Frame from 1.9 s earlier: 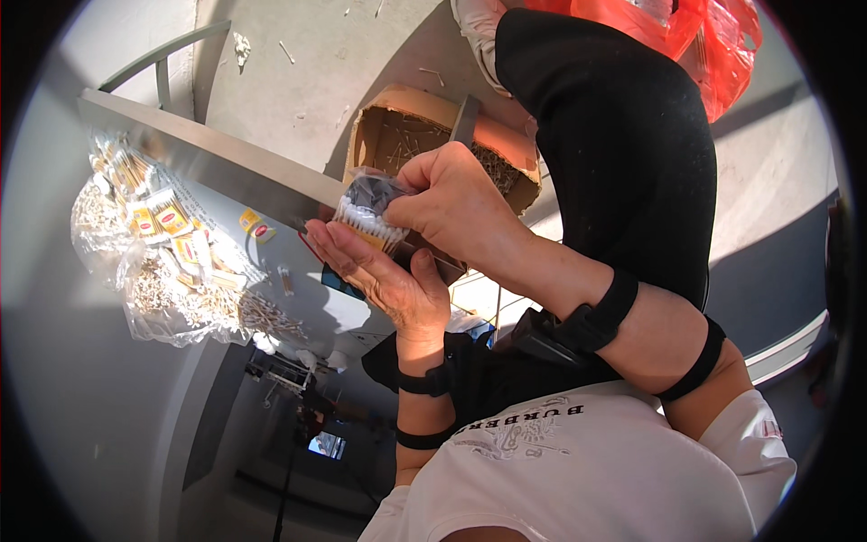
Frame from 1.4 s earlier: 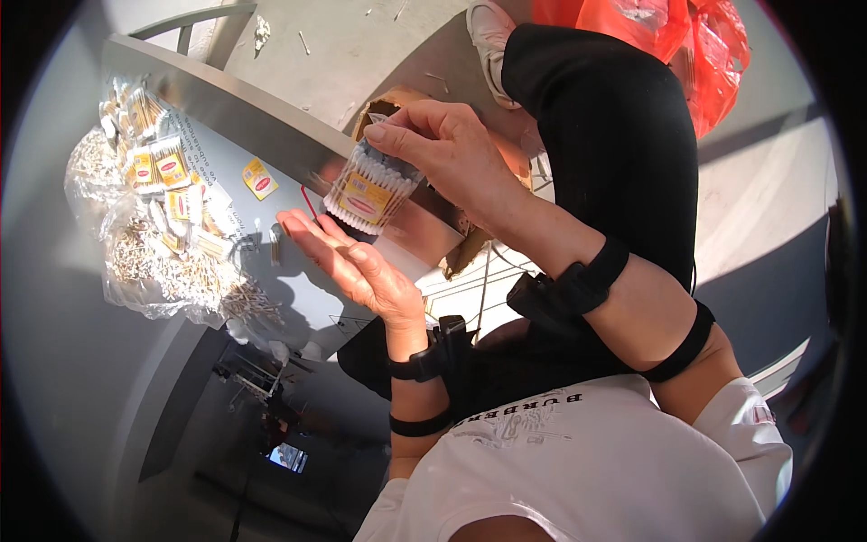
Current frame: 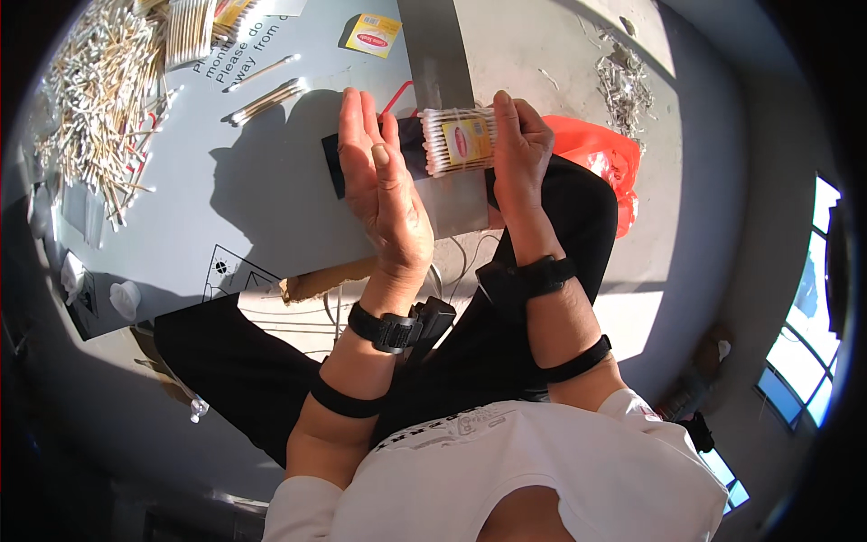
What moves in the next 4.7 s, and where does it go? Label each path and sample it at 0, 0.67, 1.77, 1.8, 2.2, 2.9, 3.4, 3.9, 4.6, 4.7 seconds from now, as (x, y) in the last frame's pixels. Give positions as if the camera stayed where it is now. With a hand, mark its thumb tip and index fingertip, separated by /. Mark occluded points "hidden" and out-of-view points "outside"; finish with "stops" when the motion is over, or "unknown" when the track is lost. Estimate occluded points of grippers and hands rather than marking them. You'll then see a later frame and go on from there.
clear packet of cotton swabs with yellow label: (463, 140) (497, 132) (487, 135) (488, 135) (504, 135) (536, 141) (508, 141) (490, 135) (456, 134) (462, 129)
left hand: (384, 148)/(352, 93) (473, 217)/(414, 139) (496, 223)/(438, 146) (496, 223)/(438, 146) (445, 197)/(417, 149) (474, 237)/(441, 173) (492, 242)/(472, 168) (521, 247)/(494, 166) (425, 216)/(416, 173) (430, 214)/(418, 170)
right hand: (499, 95)/(487, 113) (519, 87)/(501, 113) (523, 90)/(506, 114) (523, 90)/(506, 114) (525, 90)/(506, 110) (539, 102)/(523, 120) (535, 96)/(524, 129) (517, 97)/(516, 100) (447, 85)/(469, 40) (447, 80)/(468, 36)

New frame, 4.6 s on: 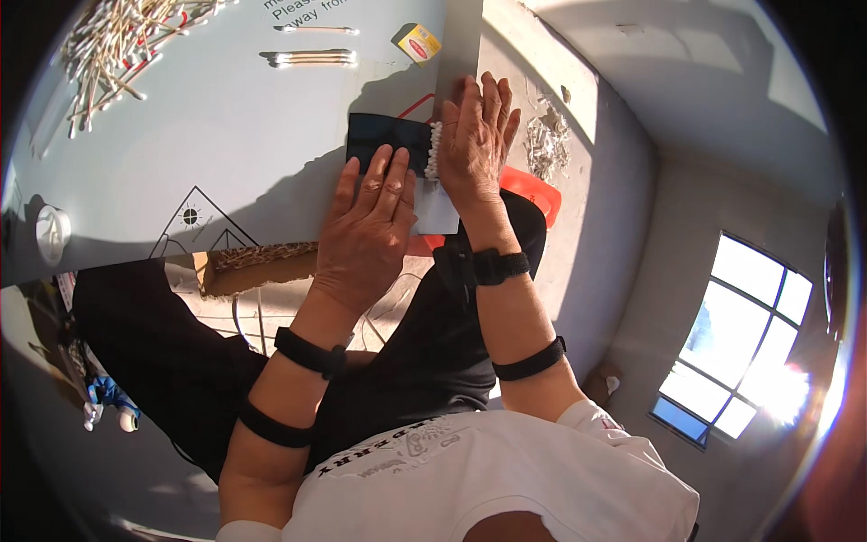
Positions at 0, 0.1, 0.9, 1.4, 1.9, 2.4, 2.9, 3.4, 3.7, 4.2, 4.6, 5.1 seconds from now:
clear packet of cotton swabs with yellow label: (439, 150) (445, 148) (462, 154) (444, 148) (446, 150) (438, 148) (414, 142) (426, 144) (424, 144) (433, 150) (420, 149) (429, 151)
left hand: (404, 213)/(408, 172) (408, 213)/(410, 170) (442, 219)/(420, 145) (434, 200)/(429, 127) (440, 190)/(447, 118) (440, 195)/(433, 113) unknown
right hand: (447, 107)/(477, 78) (448, 104)/(477, 74) (509, 130)/(483, 150) (479, 128)/(458, 141) (462, 144)/(456, 152) (439, 146)/(439, 158) (420, 142)/(412, 146) (430, 146)/(423, 149) (431, 148)/(420, 150) (442, 124)/(434, 125) (431, 124)/(425, 128) (434, 124)/(426, 127)

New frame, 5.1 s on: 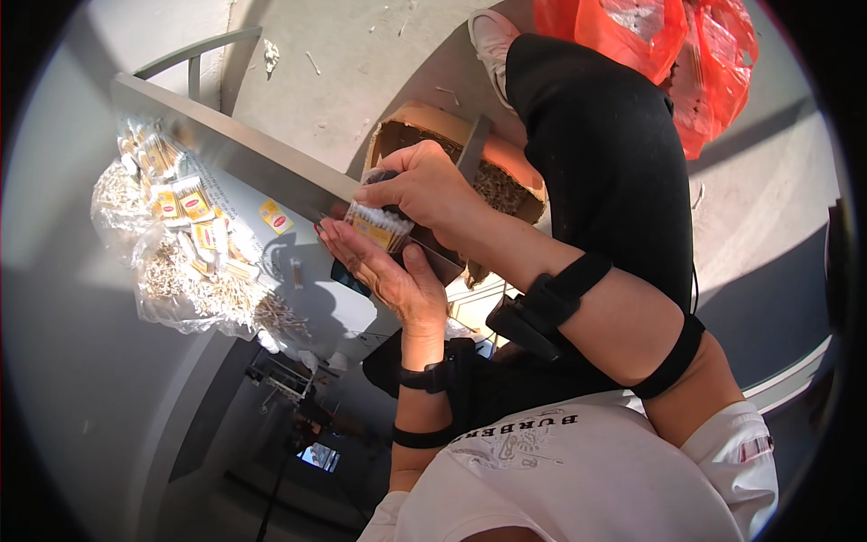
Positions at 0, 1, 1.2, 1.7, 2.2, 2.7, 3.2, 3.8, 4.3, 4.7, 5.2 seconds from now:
clear packet of cotton swabs with yellow label: (378, 222) (374, 216) (377, 215) (376, 215) (377, 215) (379, 215) (368, 231) (362, 241) (364, 238) (369, 232) (374, 222)
left hand: (417, 242)/(333, 224) (416, 243)/(331, 222) (419, 244)/(330, 221) (415, 243)/(331, 222) (416, 243)/(329, 223) (429, 256)/(334, 230) (398, 243)/(319, 234) (410, 248)/(310, 241) unknown
right hand: (357, 196)/(362, 198) (394, 209)/(397, 215) (395, 214)/(406, 220) (382, 208)/(387, 214) (377, 199)/(376, 206) (396, 164)/(389, 184) (373, 205)/(369, 211) (373, 224)/(368, 224) (377, 231)/(368, 224) (380, 224)/(377, 221) (388, 211)/(393, 214)

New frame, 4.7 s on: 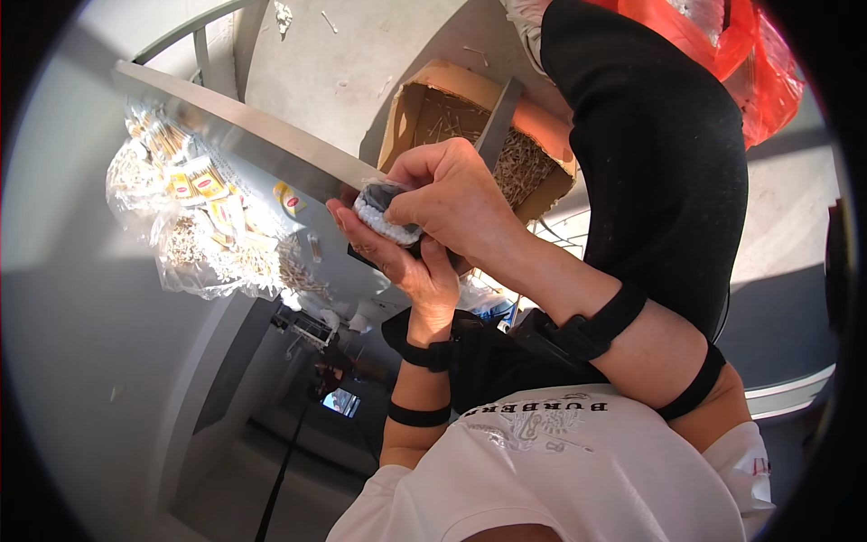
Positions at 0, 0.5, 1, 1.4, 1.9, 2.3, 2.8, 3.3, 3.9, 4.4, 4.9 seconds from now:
clear packet of cotton swabs with yellow label: (385, 217) (390, 206) stops
right hand: (396, 211)/(393, 205) (405, 195)/(411, 195) (407, 198)/(415, 191) (409, 195)/(412, 186) (416, 204)/(419, 196) (414, 209)/(419, 198) (416, 205)/(422, 195) (414, 191)/(419, 197) (422, 196)/(415, 193) (418, 208)/(409, 192) (423, 198)/(418, 196)

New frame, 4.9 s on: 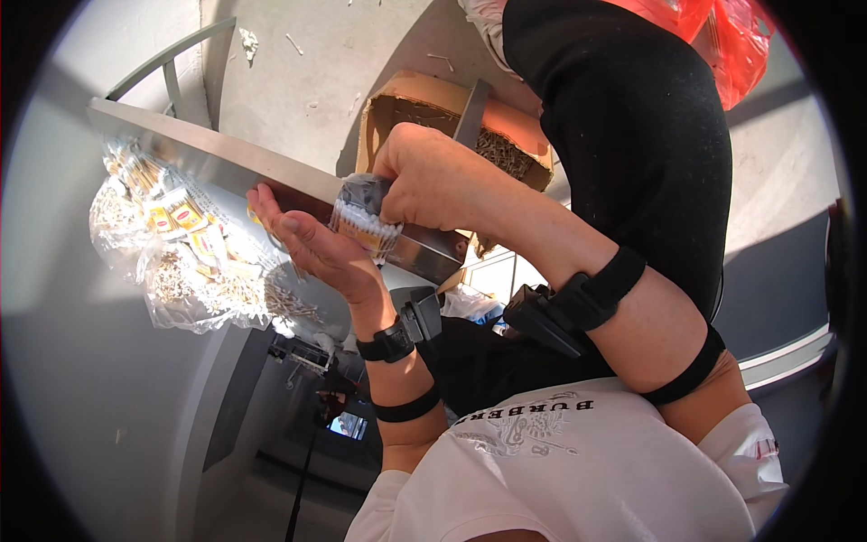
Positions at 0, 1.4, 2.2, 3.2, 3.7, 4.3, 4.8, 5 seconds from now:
left hand: (280, 221)/(265, 187) (279, 235)/(278, 181) (291, 209)/(278, 178) (303, 199)/(256, 185) unknown
right hand: (396, 207)/(392, 205) (393, 232)/(381, 234) (399, 213)/(386, 210) (410, 209)/(402, 210) (409, 215)/(398, 206) (394, 206)/(389, 205) (376, 199)/(381, 198) (373, 201)/(379, 199)

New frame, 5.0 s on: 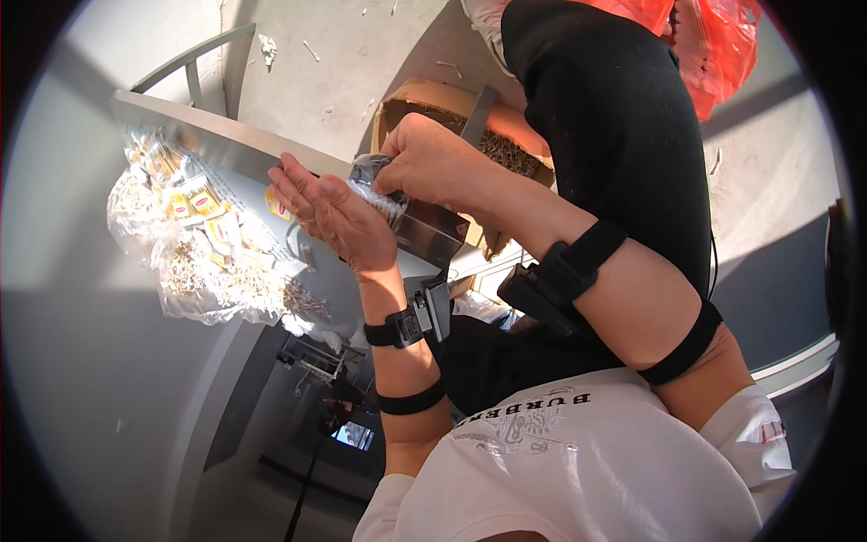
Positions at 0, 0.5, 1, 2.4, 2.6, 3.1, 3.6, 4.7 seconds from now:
clear packet of cotton swabs with yellow label: (375, 191) (377, 191) (376, 190) (373, 202) (375, 196) (378, 181) (380, 180) (378, 168)
left hand: (324, 176)/(284, 158) (328, 175)/(287, 157) (326, 174)/(288, 155) (296, 269)/(275, 222) (300, 264)/(282, 217) (362, 220)/(308, 216) (415, 185)/(337, 194) (432, 187)/(348, 184)
right hand: (383, 187)/(389, 187) (387, 188)/(389, 186) (387, 195)/(388, 190) (380, 181)/(392, 182) (350, 158)/(360, 155) (358, 146)/(374, 147) (360, 141)/(369, 141) (357, 142)/(369, 136)

